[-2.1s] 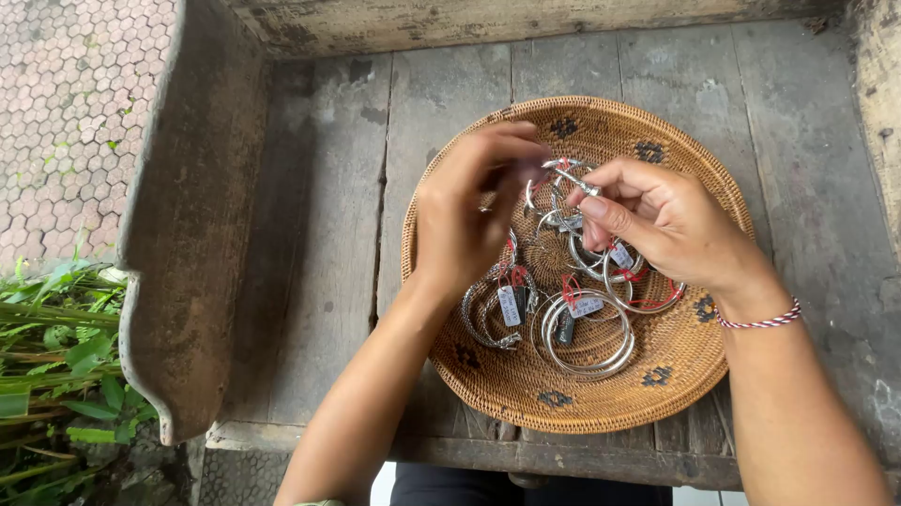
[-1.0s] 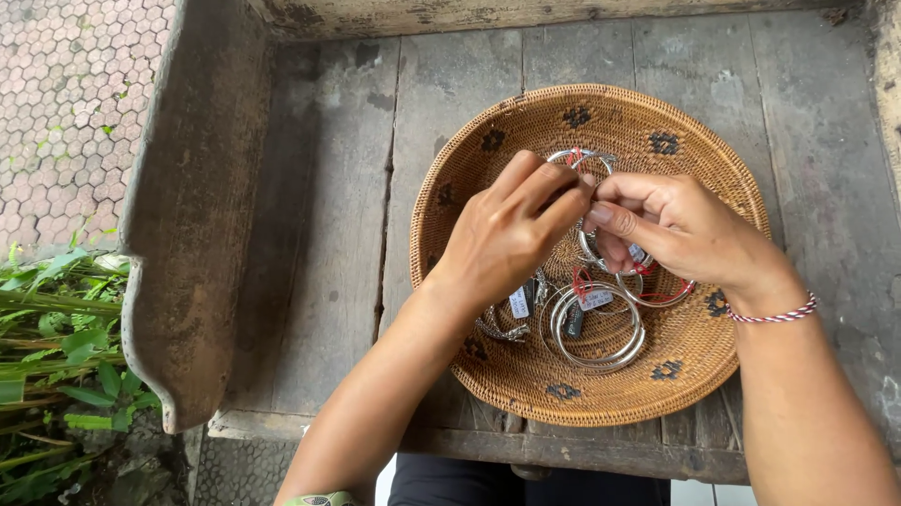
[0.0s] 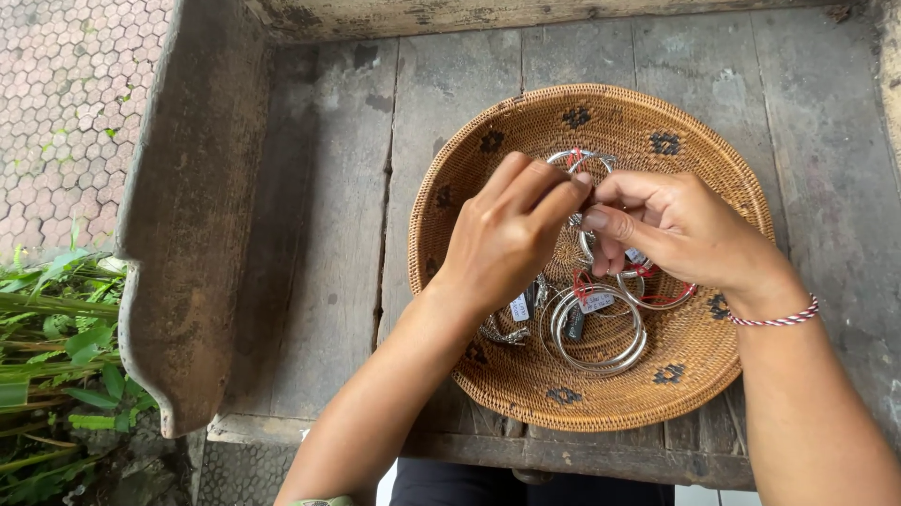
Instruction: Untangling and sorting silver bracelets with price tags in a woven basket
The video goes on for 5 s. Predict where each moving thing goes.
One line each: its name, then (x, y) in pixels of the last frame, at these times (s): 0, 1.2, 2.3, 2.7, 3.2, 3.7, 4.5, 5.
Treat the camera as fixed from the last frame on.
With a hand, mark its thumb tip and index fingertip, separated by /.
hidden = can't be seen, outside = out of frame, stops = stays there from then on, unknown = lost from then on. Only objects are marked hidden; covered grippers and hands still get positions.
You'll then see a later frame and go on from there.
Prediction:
silver cuff bracelet with tag: (584, 207) (592, 187) (594, 180) (590, 194) (598, 181) (605, 198) (605, 170) (593, 186)
small purple polishing cloth: (580, 193) (550, 180) (552, 187) (570, 186) (576, 173) (561, 183) (574, 177) (584, 189)
left hand: (577, 193)/(580, 183) (565, 187)/(563, 182) (567, 191)/(552, 189) (566, 186)/(559, 191) (564, 180)/(571, 168) (571, 182)/(571, 176) (581, 191)/(561, 193) (564, 189)/(569, 198)
right hand: (585, 224)/(596, 240) (600, 236)/(583, 194) (601, 219)/(590, 172) (594, 218)/(590, 190) (600, 203)/(591, 167) (621, 219)/(584, 175) (613, 171)/(615, 158) (598, 192)/(596, 223)

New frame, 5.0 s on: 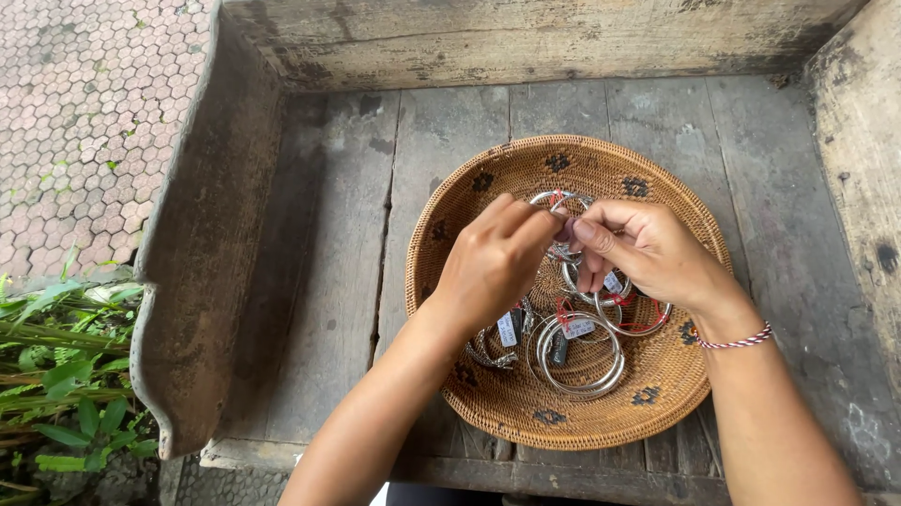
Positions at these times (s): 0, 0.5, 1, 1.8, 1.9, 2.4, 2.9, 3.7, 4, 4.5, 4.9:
small purple polishing cloth: (565, 228) (562, 221) (533, 220) (551, 226) (543, 224) (539, 216) (556, 235) (534, 221) (545, 221) (558, 212) (539, 211)
left hand: (547, 228)/(551, 235) (539, 214)/(553, 203) (560, 230)/(535, 239) (547, 230)/(537, 212) (553, 219)/(533, 222) (547, 211)/(526, 222) (528, 237)/(542, 230) (548, 236)/(525, 243) (546, 217)/(533, 228) (538, 221)/(558, 194) (555, 225)/(549, 221)
right hand: (577, 230)/(577, 258) (581, 232)/(578, 243) (590, 241)/(588, 257) (577, 244)/(565, 245) (578, 250)/(562, 237) (574, 256)/(570, 255) (565, 255)/(562, 259) (577, 268)/(565, 250) (575, 241)/(574, 256) (575, 236)/(580, 249) (580, 248)/(576, 254)

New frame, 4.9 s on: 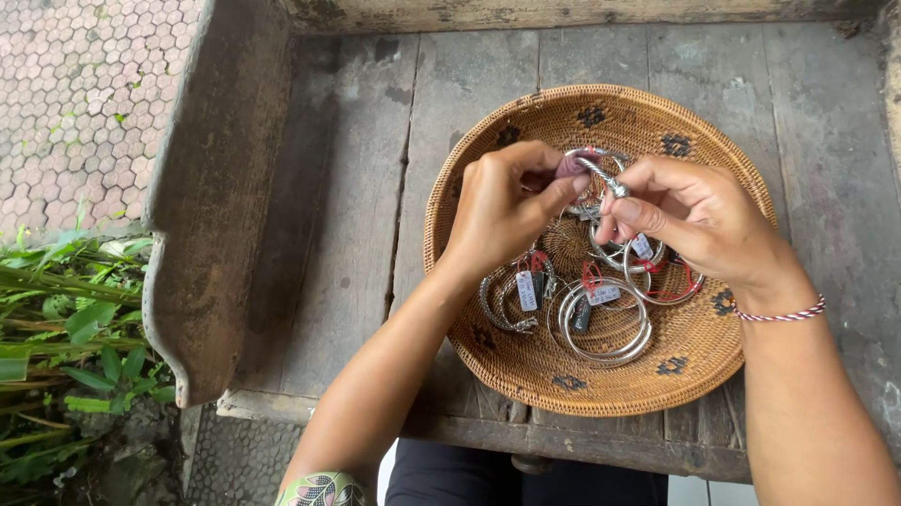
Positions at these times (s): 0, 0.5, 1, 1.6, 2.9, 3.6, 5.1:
silver cuff bracelet with tag: (604, 177) (607, 190) (609, 197) (603, 191) (609, 204) (607, 202) (601, 207)
small purple polishing cloth: (570, 169) (585, 168) (598, 179) (575, 177) (595, 180) (601, 186) (593, 194)
left hand: (587, 184)/(580, 180) (573, 170)/(575, 176) (577, 179)/(590, 178) (583, 184)/(554, 192) (568, 181)/(578, 177) (576, 184)/(586, 184) (574, 197)/(585, 193)
right hand: (614, 210)/(608, 217) (606, 220)/(611, 220) (598, 224)/(610, 231) (606, 227)/(610, 233) (608, 237)/(612, 222) (605, 224)/(616, 236) (600, 230)/(613, 235)

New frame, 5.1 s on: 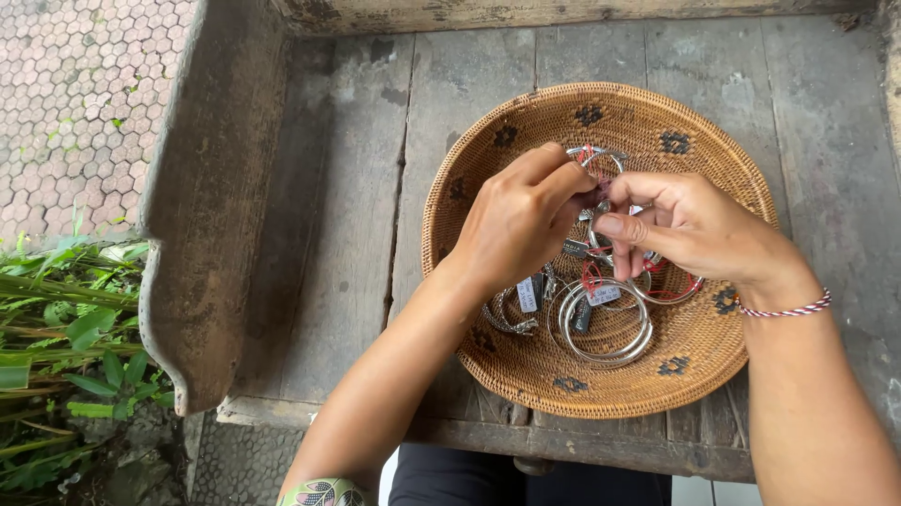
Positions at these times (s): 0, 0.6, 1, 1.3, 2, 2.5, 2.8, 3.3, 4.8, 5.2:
silver cuff bracelet with tag: (601, 205) (596, 191) (606, 168) (612, 171) (615, 166) (608, 194) (609, 171) (612, 196) (624, 160) (617, 173)
small purple polishing cloth: (593, 193) (566, 166) (561, 164) (574, 165) (569, 152) (588, 179) (572, 162) hidden (574, 145) (581, 179)
left hand: (574, 196)/(585, 192) (583, 184)/(572, 184) (584, 173)/(570, 172) (569, 169)/(567, 167) (577, 165)/(577, 153) (594, 181)/(593, 167) (584, 168)/(575, 158) (601, 191)/(604, 181) (577, 161)/(585, 137) (610, 197)/(590, 206)
right hand: (600, 229)/(613, 234) (619, 263)/(595, 205) (627, 212)/(614, 228) (631, 200)/(621, 235) (620, 218)/(598, 224) (612, 214)/(585, 231) (621, 193)/(596, 214) (617, 207)/(599, 231) (635, 152)/(622, 131) (621, 163)/(618, 149)

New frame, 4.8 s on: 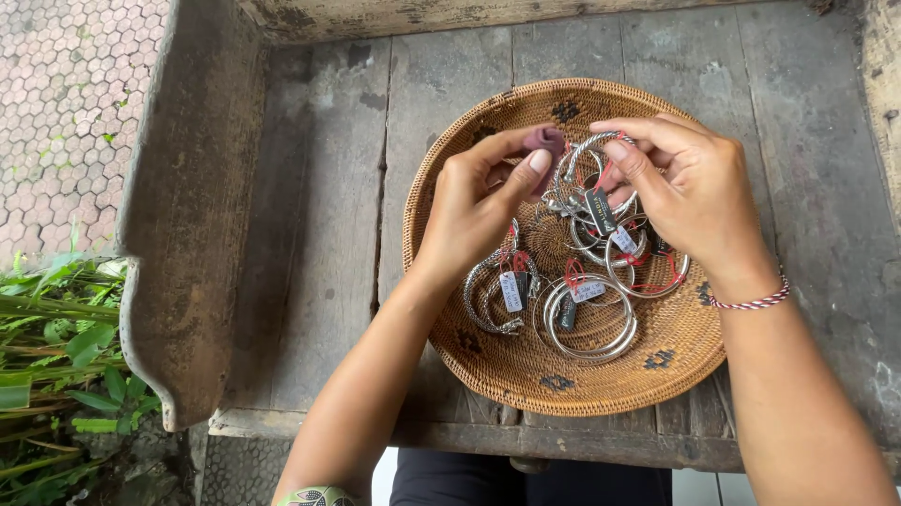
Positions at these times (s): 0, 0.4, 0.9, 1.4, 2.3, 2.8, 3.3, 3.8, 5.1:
silver cuff bracelet with tag: (597, 157) (590, 170) (583, 179) (583, 176) (586, 176) (596, 177) (569, 204) (579, 201) (601, 159)
small purple polishing cloth: (545, 145) (553, 178) (534, 141) (551, 161) (557, 158) (566, 159) (548, 187) (546, 192) (569, 190)
left hand: (548, 161)/(556, 135) (582, 195)/(564, 205) (550, 150)/(561, 149) (568, 173)/(560, 166) (560, 169)/(561, 152) (577, 186)/(577, 150) (553, 156)/(532, 205) (553, 156)/(547, 204) (581, 208)/(568, 199)
right hand: (607, 148)/(593, 128) (593, 160)/(590, 146) (599, 160)/(589, 161) (598, 158)/(595, 164) (601, 160)/(598, 146) (606, 151)/(610, 159) (586, 179)/(591, 180) (590, 170)/(594, 170) (620, 138)/(632, 145)

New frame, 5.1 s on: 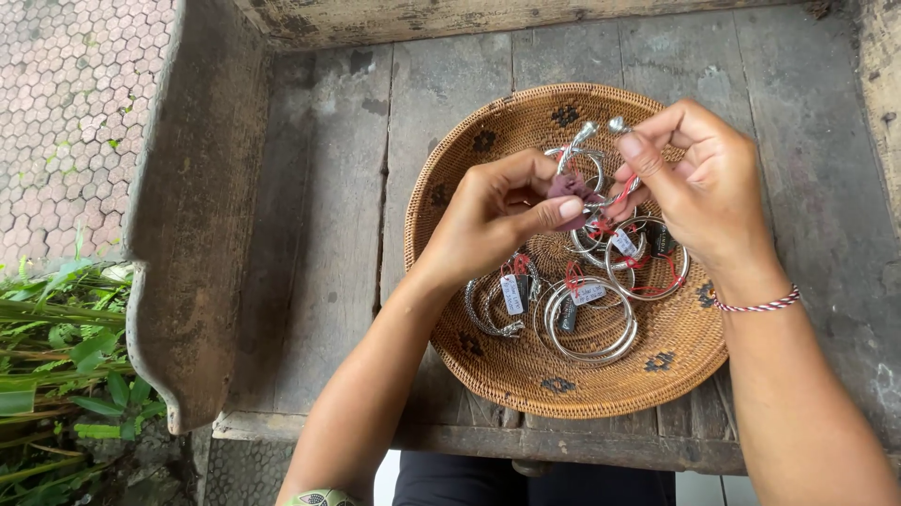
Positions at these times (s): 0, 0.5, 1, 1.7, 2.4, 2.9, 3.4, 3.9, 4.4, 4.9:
silver cuff bracelet with tag: (600, 163) (597, 168) (622, 194) (596, 198) (592, 198) (581, 208) (609, 179) (576, 192) (583, 192) (579, 198)
small purple polishing cloth: (569, 194) (555, 190) (582, 217) (564, 184) (576, 187) (566, 201) (579, 183) (558, 184) (561, 170) (577, 165)
left hand: (580, 211)/(567, 203) (570, 184)/(566, 202) (596, 216)/(568, 234) (572, 197)/(569, 187) (576, 179)/(596, 175) (567, 196)/(572, 175) (574, 192)/(568, 174) (573, 201)/(567, 182) (553, 177)/(554, 170) (566, 186)/(571, 176)
right hand: (618, 143)/(630, 149) (590, 180)/(598, 154) (613, 155)/(622, 165) (591, 174)/(591, 195) (608, 156)/(605, 181) (576, 180)/(581, 209) (639, 130)/(625, 167) (572, 194)/(566, 211) (591, 174)/(581, 187) (588, 178)/(581, 216)

